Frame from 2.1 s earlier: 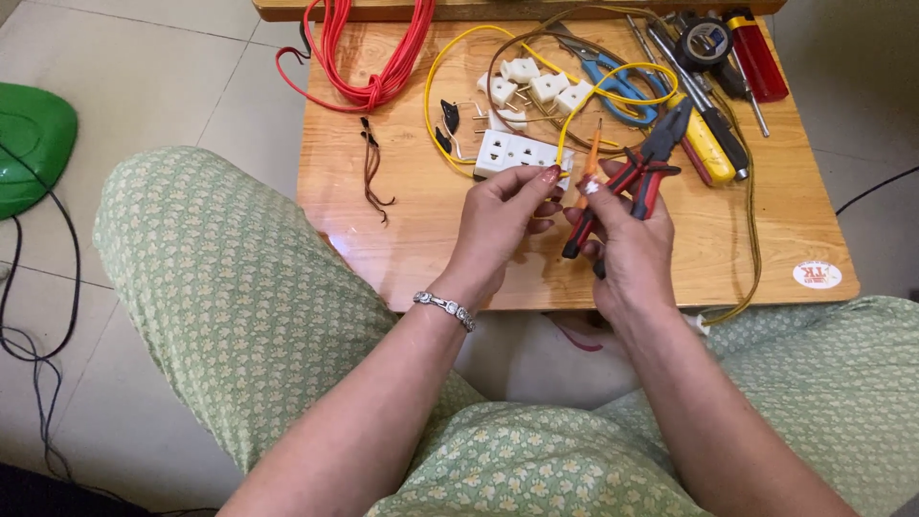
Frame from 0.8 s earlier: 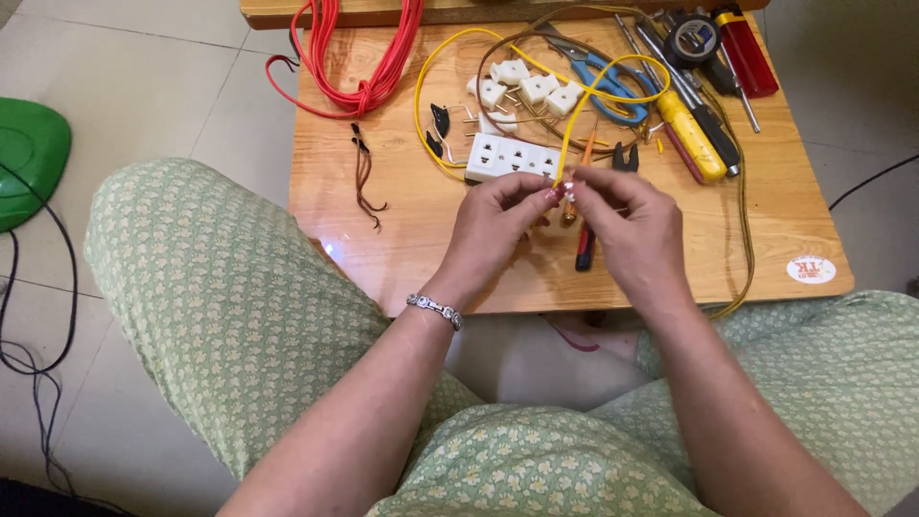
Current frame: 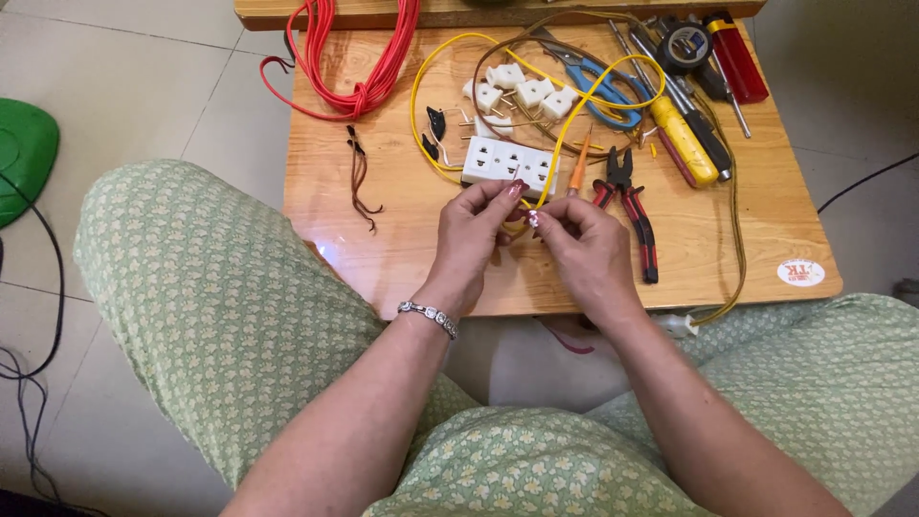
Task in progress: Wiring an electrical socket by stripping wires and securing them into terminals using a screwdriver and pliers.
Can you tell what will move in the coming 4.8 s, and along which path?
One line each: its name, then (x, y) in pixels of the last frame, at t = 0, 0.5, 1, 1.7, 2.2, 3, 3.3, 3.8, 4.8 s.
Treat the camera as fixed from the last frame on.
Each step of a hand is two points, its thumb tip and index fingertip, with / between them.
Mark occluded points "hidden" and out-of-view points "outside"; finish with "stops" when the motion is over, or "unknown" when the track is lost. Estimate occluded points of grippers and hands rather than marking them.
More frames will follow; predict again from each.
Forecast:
red and black pliers: (623, 194) (623, 194) (623, 194) (623, 194) (607, 195) (617, 196) (622, 199) (637, 204) (557, 220)
yellow wire: (583, 101) (584, 105) (579, 114) (577, 118) (580, 115) (587, 106) (589, 105) (590, 105) (554, 92)
left hand: (518, 190)/(518, 186) (511, 188)/(513, 183) (511, 182)/(512, 179) (528, 194)/(526, 191) (520, 190)/(521, 185) (521, 188)/(526, 191) (520, 186)/(526, 193) (521, 187)/(530, 195) (486, 154)/(509, 147)
right hand: (537, 222)/(534, 221) (543, 217)/(537, 220) (609, 184)/(592, 196) (561, 195)/(553, 205) (610, 222)/(647, 217) (592, 235)/(660, 214) (600, 238)/(658, 222) (629, 231)/(621, 222) (570, 274)/(556, 231)

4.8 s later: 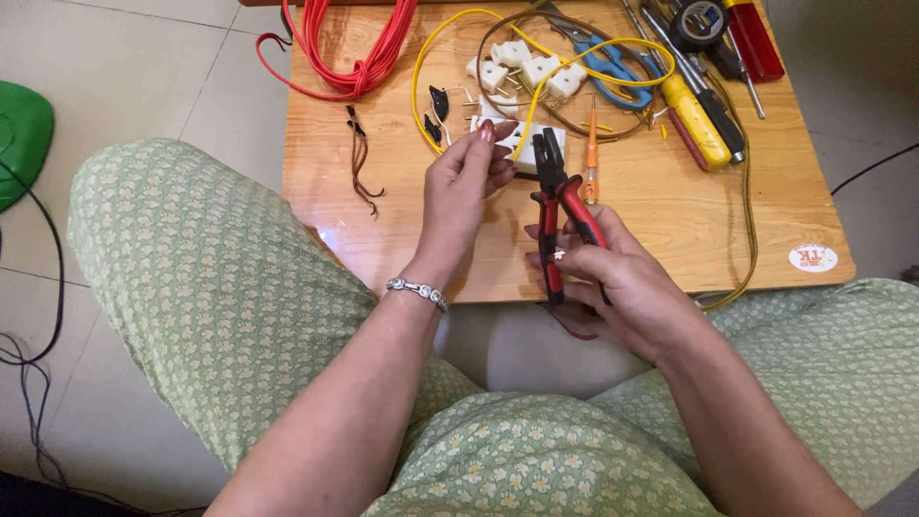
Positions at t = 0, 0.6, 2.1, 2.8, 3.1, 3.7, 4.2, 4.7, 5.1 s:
red and black pliers: (560, 201) (556, 186) (581, 206) (585, 203) (579, 199) (578, 202) (589, 206) (624, 191) (586, 200)
yellow wire: (557, 69) (556, 72) (577, 66) stops
left hand: (486, 135)/(511, 129) (514, 139)/(517, 143) (553, 160)/(549, 161) (550, 158)/(552, 156) (547, 154)/(547, 151) (553, 161)/(553, 157) (538, 152)/(541, 151) (541, 155)/(537, 151) (542, 149)/(540, 141)
right hand: (573, 260)/(559, 216) (563, 243)/(554, 206) (556, 248)/(558, 231) (557, 236)/(556, 228) (567, 223)/(550, 230) (568, 217)/(553, 229) (573, 223)/(556, 219) (624, 190)/(596, 184) (577, 215)/(564, 211)

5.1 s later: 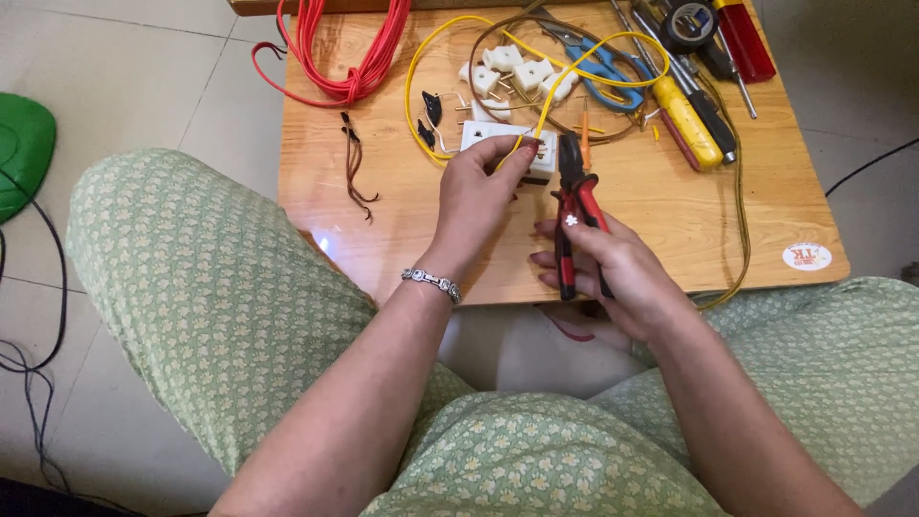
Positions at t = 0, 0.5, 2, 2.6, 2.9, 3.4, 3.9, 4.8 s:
red and black pliers: (577, 203) (594, 190) (613, 167) (630, 173) (588, 218) (573, 213) stops
left hand: (534, 153)/(532, 146) (522, 144)/(533, 125) (546, 196)/(553, 189) (545, 192)/(549, 185) (521, 158)/(523, 154) (523, 157)/(529, 158) (522, 160)/(530, 158) (535, 170)/(541, 170)
right hand: (569, 218)/(557, 214) (576, 213)/(570, 207) (577, 203)/(596, 178) (607, 191)/(609, 181) (570, 241)/(568, 234) (559, 243)/(566, 216) (561, 242)/(569, 214) (565, 238)/(575, 205)

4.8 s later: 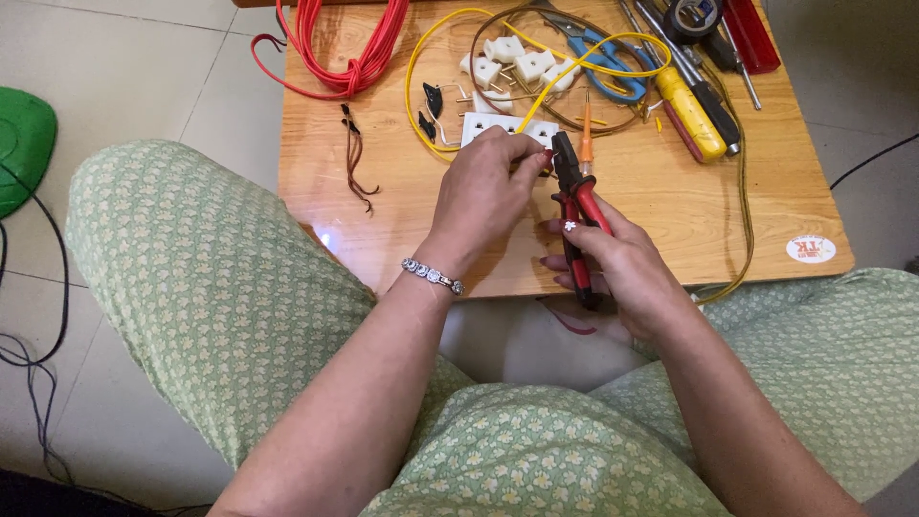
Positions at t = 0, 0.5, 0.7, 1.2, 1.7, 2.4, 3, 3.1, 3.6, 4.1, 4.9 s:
red and black pliers: (579, 201) (580, 201) (582, 200) (573, 203) (574, 205) (577, 211) (576, 210) (577, 208) (575, 206) (574, 208) (649, 157)
left hand: (537, 159)/(544, 160) (530, 155)/(540, 153) (529, 157)/(541, 154) (531, 158)/(537, 156) (532, 162)/(541, 164) (534, 170)/(544, 171) (533, 166)/(543, 167) (539, 166)/(551, 170) (538, 169)/(545, 170) (536, 169)/(543, 173) (526, 140)/(535, 133)
right hand: (568, 229)/(578, 196) (570, 227)/(571, 196) (575, 224)/(570, 198) (564, 231)/(578, 195) (566, 232)/(572, 202) (565, 233)/(560, 238) (559, 229)/(556, 247) (560, 226)/(557, 247) (564, 227)/(561, 230) (558, 226)/(557, 242) (636, 192)/(670, 161)

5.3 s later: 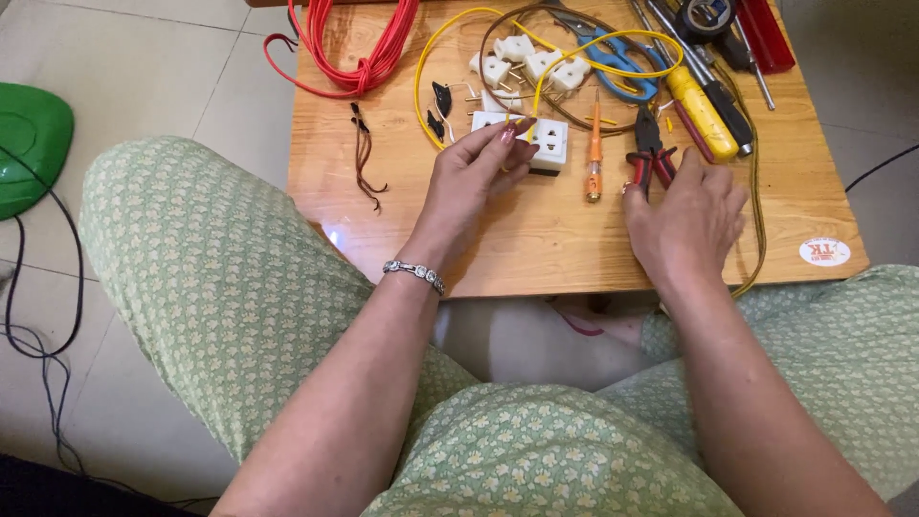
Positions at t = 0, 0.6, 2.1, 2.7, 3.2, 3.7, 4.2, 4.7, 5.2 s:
yellow wire: (561, 60) (579, 64) (594, 70) (585, 64) (584, 68) (583, 74) (587, 60) (590, 68) (576, 62)
left hand: (509, 132)/(521, 120) (544, 180)/(538, 166) (529, 168)/(543, 180) (549, 179)/(557, 187) (535, 166)/(547, 172) (495, 155)/(508, 165) (564, 184)/(566, 178) (549, 168)/(552, 169) (553, 171)/(546, 177)
right hand: (632, 192)/(691, 154) (556, 169)/(560, 154) (554, 181)/(552, 176) (561, 174)/(580, 193) (544, 179)/(543, 202) (515, 199)/(514, 224) (579, 160)/(578, 192) (583, 184)/(577, 189) (572, 184)/(558, 203)

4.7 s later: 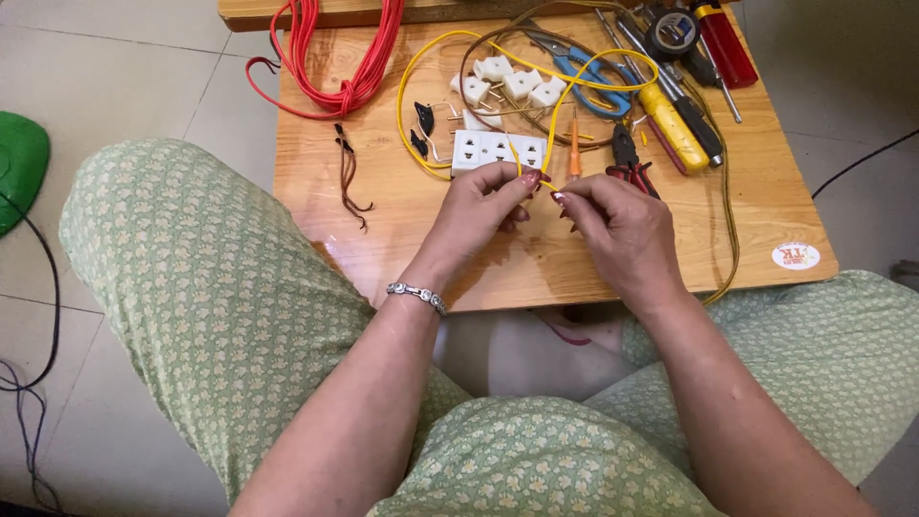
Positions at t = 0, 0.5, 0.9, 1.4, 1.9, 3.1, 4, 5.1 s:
yellow wire: (567, 86) (554, 80) (549, 84) (557, 81) (554, 80) stops
right hand: (565, 196)/(560, 201) (555, 196)/(542, 214) (545, 204)/(548, 208) (553, 198)/(545, 217) (557, 204)/(548, 218) (575, 184)/(553, 211) (578, 180)/(552, 200) (555, 195)/(546, 211)

